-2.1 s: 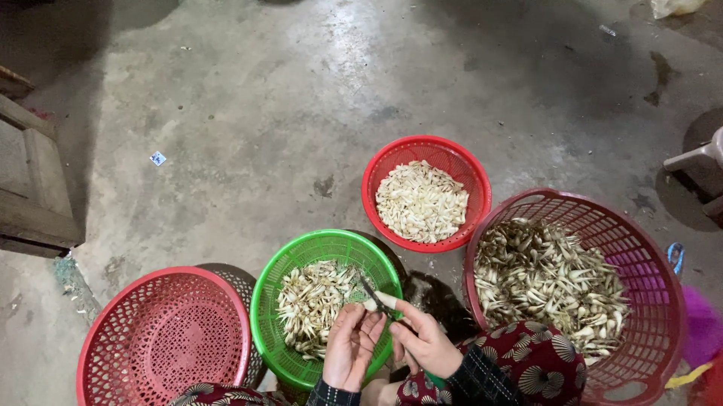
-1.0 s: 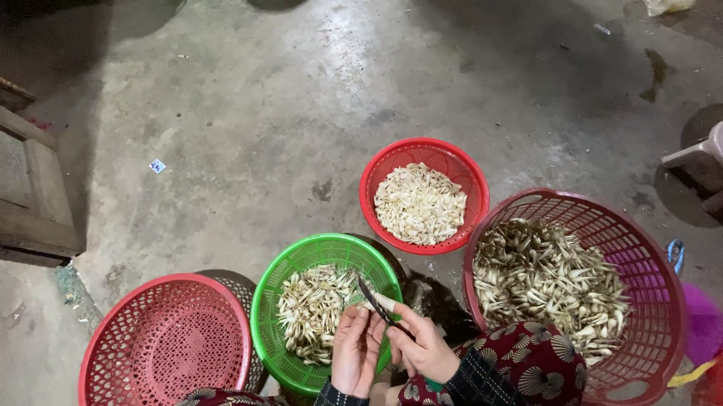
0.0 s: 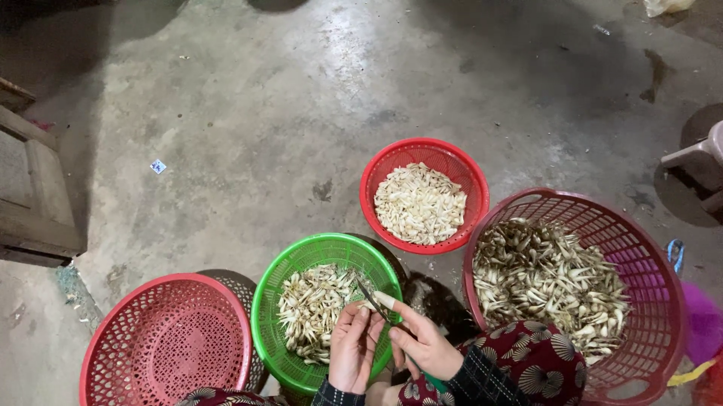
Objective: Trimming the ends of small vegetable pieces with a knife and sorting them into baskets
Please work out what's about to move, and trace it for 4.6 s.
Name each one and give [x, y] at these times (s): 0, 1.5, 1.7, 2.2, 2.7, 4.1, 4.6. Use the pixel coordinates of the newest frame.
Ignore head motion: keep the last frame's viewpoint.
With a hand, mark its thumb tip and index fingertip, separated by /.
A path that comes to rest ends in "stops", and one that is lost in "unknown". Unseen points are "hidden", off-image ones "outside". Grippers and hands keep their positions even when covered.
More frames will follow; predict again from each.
green-handled knife: [393, 327] [397, 339] [395, 338] [401, 341] [399, 339] [406, 346] [413, 335]
right hand: [395, 334]/[382, 297] [393, 331]/[380, 300] [391, 335]/[380, 298] [396, 329]/[381, 302] [395, 329]/[378, 302] [400, 332]/[396, 288] [410, 315]/[407, 285]

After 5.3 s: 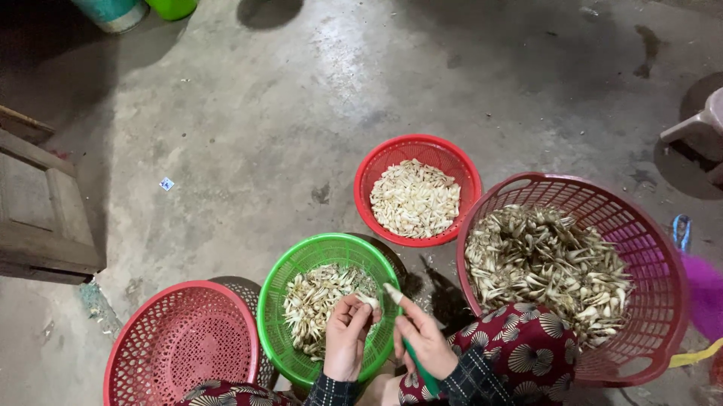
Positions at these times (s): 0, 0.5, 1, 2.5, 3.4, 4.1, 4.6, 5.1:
green-handled knife: [406, 337] [392, 330] [402, 338] [431, 346] [350, 304] [358, 327] [369, 334] [370, 335]
left hand: [368, 309]/[367, 299] [371, 310]/[365, 296] [365, 308]/[364, 293] [403, 311]/[408, 306] [357, 312]/[360, 321] [333, 319]/[338, 312] stops
right hand: [397, 324]/[390, 290] [389, 330]/[380, 300] [396, 322]/[389, 292] [427, 320]/[424, 292] [349, 311]/[332, 283] [360, 334]/[348, 306] [362, 327]/[350, 310] [363, 327]/[350, 306]

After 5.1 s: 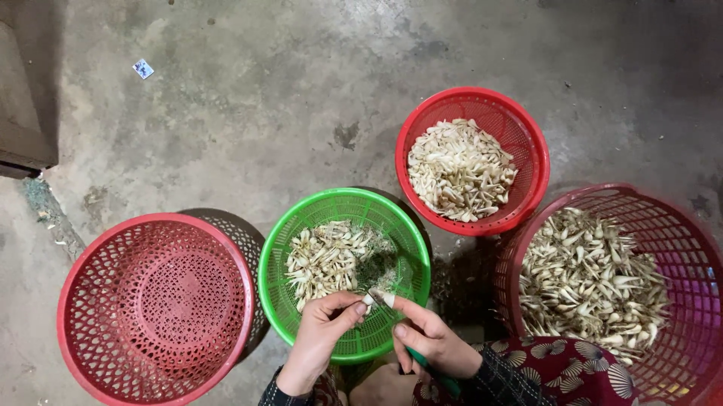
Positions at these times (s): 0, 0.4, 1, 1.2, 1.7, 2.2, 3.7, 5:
green-handled knife: [404, 341] [402, 335] [400, 328] [413, 333] [401, 326] [403, 332] [393, 326] [395, 320]
small white shallot bulb: [366, 301] [368, 300] [370, 303] [381, 312] [379, 291] stops
left hand: [363, 311]/[369, 303] [363, 311]/[368, 304] [365, 314]/[371, 312] [375, 321]/[379, 315] [362, 305]/[368, 299] [365, 309]/[370, 307] [361, 309]/[363, 310] [364, 301]/[366, 293]
right hand: [398, 331]/[380, 297] [398, 331]/[380, 296] [398, 329]/[381, 296] [401, 317]/[387, 279] [399, 327]/[391, 274] [400, 324]/[391, 275] [393, 332]/[389, 276] [396, 327]/[386, 287]

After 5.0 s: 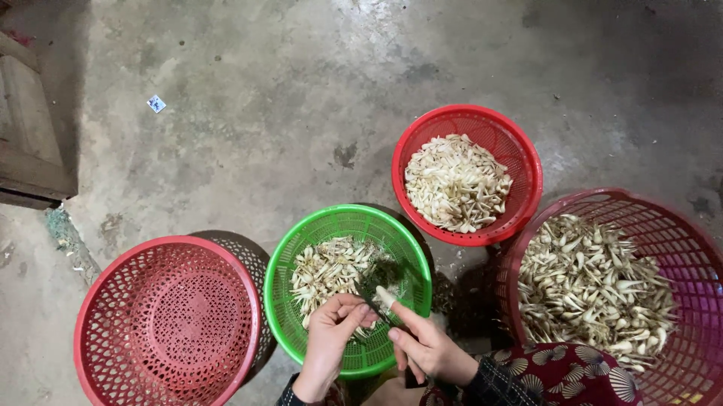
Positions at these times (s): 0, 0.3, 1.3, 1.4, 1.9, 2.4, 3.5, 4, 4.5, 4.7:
right hand: [395, 337]/[384, 297] [397, 334]/[394, 283] [395, 342]/[390, 288] [394, 341]/[390, 286] [393, 339]/[390, 285] [400, 329]/[385, 291] [399, 335]/[389, 291] [401, 332]/[387, 294] [402, 325]/[390, 291] [396, 336]/[390, 286]

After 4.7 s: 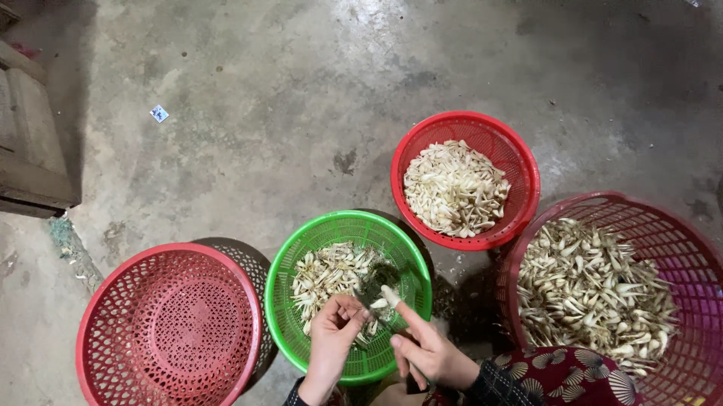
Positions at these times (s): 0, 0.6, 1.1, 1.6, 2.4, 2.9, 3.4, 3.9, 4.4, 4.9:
green-handled knife: [394, 334] [401, 339] [390, 331] [412, 337] [407, 343] [412, 337] [398, 340] [397, 332] [400, 325] [476, 325]
left hand: [367, 314]/[363, 309] [367, 315]/[365, 310] [363, 316]/[365, 316] [363, 316]/[366, 312] [363, 315]/[361, 309] [361, 315]/[359, 309] [363, 313]/[359, 307] [366, 306]/[366, 297] [376, 313]/[377, 313] [435, 353]/[435, 362]
right hand: [396, 340]/[389, 290] [399, 333]/[389, 287] [395, 343]/[388, 291] [404, 325]/[395, 283] [400, 329]/[390, 289] [406, 318]/[396, 287] [395, 329]/[386, 290] [396, 328]/[387, 300] [400, 330]/[388, 293] [489, 289]/[495, 263]

